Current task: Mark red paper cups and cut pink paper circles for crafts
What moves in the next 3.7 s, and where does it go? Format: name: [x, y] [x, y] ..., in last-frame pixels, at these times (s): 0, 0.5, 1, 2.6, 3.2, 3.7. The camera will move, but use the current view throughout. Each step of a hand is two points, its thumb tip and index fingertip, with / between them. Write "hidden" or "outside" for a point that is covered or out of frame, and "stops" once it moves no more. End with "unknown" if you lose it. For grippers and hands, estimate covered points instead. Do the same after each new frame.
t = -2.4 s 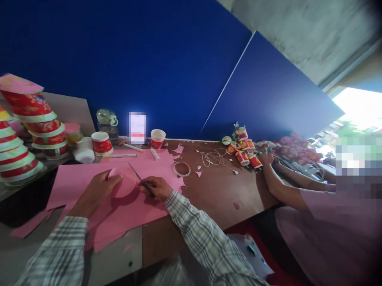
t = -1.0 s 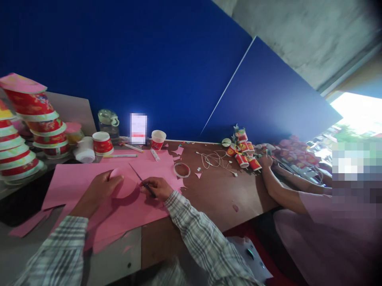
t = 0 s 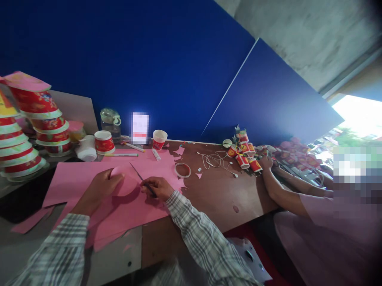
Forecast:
black-handled scissors: [143, 181] [143, 183] [146, 178] [146, 172] [152, 171] [150, 176]
pink paper circle: [125, 182] [123, 184] [122, 179] hidden [121, 176] [127, 169]
right hand: [142, 190]/[141, 186] [143, 192]/[141, 187] [143, 187]/[143, 183] [147, 183]/[150, 172] [152, 182]/[157, 169] [151, 185]/[151, 175]

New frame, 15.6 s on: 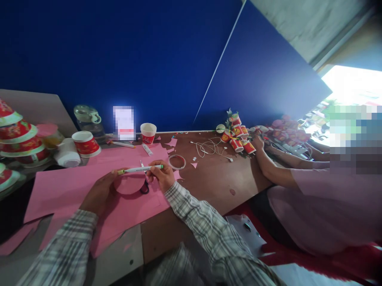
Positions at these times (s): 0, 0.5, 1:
white marker pen: [144, 168] [144, 170] [148, 159]
yellow marker cap: [121, 172] [127, 174] [133, 157]
right hand: [151, 167]/[151, 166] [150, 168]/[149, 167] [162, 160]/[156, 159]

